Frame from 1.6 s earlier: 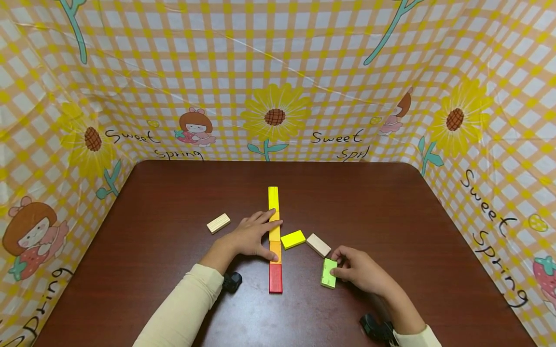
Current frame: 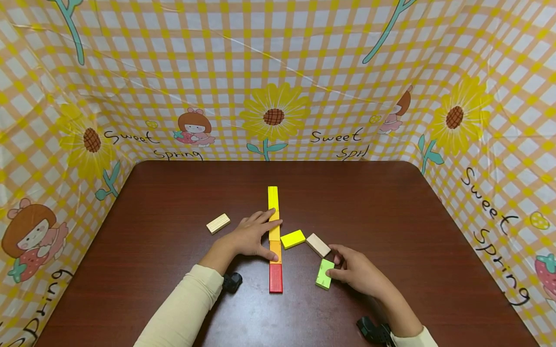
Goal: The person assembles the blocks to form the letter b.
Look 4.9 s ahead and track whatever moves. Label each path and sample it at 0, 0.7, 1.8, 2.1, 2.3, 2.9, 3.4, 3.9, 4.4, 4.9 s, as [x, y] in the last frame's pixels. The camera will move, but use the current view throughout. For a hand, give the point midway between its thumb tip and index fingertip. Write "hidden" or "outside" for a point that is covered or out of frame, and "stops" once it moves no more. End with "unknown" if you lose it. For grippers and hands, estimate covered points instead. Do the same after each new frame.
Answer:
right hand: [340, 256] [339, 258] [341, 269] [342, 268] [341, 262] [337, 260] stops

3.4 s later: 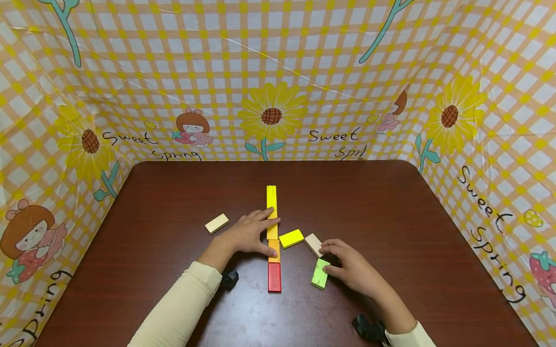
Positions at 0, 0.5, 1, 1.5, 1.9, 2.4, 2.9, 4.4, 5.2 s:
cream wood-grain block: [216, 223] [216, 223] [218, 222] [218, 223] [220, 234] [226, 260] [231, 274] [299, 311] [301, 289]
left hand: [294, 234] [280, 227] [238, 218] [235, 226] [236, 238] [243, 263] [247, 276] [311, 312] [313, 293]

